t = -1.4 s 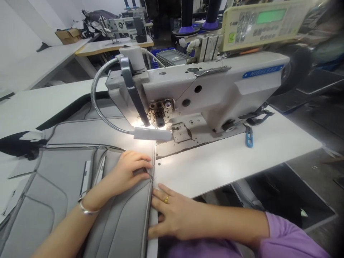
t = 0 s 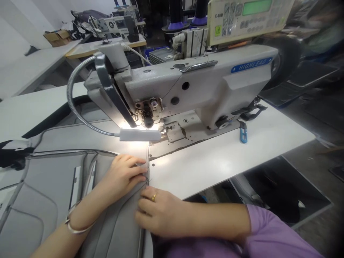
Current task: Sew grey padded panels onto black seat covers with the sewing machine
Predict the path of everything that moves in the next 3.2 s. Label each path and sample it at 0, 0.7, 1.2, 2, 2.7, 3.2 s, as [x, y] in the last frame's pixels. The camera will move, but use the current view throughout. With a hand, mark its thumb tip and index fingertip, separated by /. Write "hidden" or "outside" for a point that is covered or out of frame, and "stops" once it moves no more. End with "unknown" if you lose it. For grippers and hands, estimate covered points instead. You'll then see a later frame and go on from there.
grey padded seat cover panel: [74, 179] [73, 193] [74, 194] [79, 197] [78, 200] [82, 199]
grey piping strip: [148, 240] [149, 248] [148, 248] [167, 240] [169, 244] [174, 235]
left hand: [144, 174]/[146, 172] [137, 152]/[149, 151] [137, 150]/[148, 152] [141, 151]/[148, 145] stops
right hand: [145, 215]/[145, 216] [143, 233]/[152, 237] [144, 232]/[152, 237] [155, 224]/[159, 226] [156, 229]/[160, 230] [160, 224]/[164, 225]

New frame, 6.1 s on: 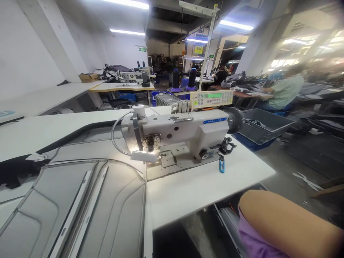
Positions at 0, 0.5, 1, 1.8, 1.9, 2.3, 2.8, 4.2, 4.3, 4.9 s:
grey padded seat cover panel: [81, 190] [81, 190] [81, 190] [83, 186] [85, 185] [88, 175] [89, 172] [87, 174] [89, 173] [91, 164]
grey piping strip: [148, 233] [148, 233] [150, 226] [147, 221] [149, 217] [150, 205] [146, 210] [148, 212] [148, 211] [146, 204]

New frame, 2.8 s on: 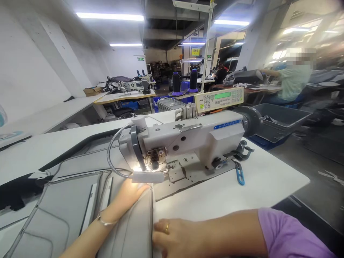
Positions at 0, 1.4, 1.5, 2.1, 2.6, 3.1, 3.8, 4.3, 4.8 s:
grey padded seat cover panel: [89, 195] [86, 198] [88, 197] [91, 185] [91, 186] [89, 185] [98, 179] [86, 189] [89, 181]
grey piping strip: [155, 237] [157, 241] [158, 240] [154, 230] [155, 221] [153, 242] [152, 229] outside [150, 219]
left hand: [147, 185]/[147, 181] [146, 210]/[151, 202] [147, 207]/[151, 200] [148, 189]/[150, 189] [148, 219]/[154, 208] [147, 203]/[152, 198] [141, 191]/[151, 185] [85, 211]/[110, 198] [98, 220]/[114, 209]
right hand: outside/[168, 253] outside outside outside/[155, 254] [154, 246]/[160, 244] [154, 238]/[157, 235] [155, 227]/[147, 220] outside/[105, 238] outside

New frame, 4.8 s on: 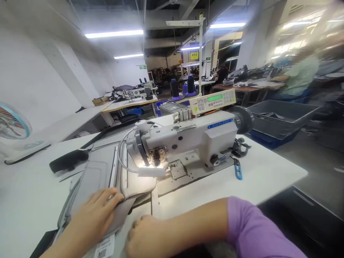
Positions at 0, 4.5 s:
grey padded seat cover panel: [102, 179] [97, 192]
grey piping strip: [155, 208] [159, 231]
left hand: [113, 207]/[125, 199] [143, 196]/[152, 194]
right hand: [135, 247]/[135, 241] [163, 213]/[163, 216]

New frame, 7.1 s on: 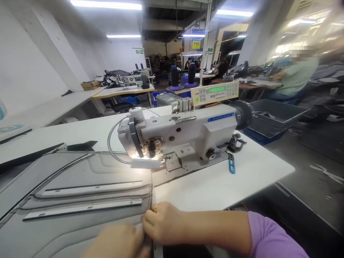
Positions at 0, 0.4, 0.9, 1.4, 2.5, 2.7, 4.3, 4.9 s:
grey padded seat cover panel: [78, 197] [86, 195] [88, 188] [91, 184] [91, 181] [91, 180] [71, 183] [75, 183]
grey piping strip: [157, 247] [156, 240] [151, 229] [151, 215] [147, 218] [147, 217] hidden [147, 229]
left hand: [133, 223]/[137, 231] [146, 188]/[151, 183] [145, 184]/[152, 176] [148, 184]/[152, 175] [147, 187]/[152, 179] [148, 182]/[151, 179] [121, 202]/[133, 197] [134, 196]/[146, 186]
right hand: [147, 223]/[151, 226] [159, 233]/[159, 232] [151, 219]/[158, 221] [151, 215]/[157, 216] [152, 214]/[156, 216] [152, 211]/[156, 213] unknown

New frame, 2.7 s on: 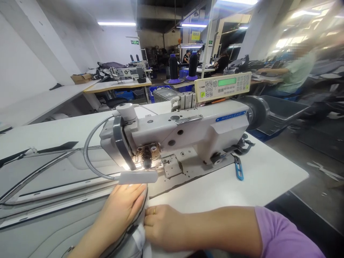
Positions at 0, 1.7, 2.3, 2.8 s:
grey padded seat cover panel: [67, 201] [36, 209] [45, 206] [54, 201]
grey piping strip: [142, 240] hidden outside [142, 250]
left hand: [143, 196]/[147, 191] [108, 225]/[125, 216] [125, 213]/[141, 199] [128, 202]/[140, 196]

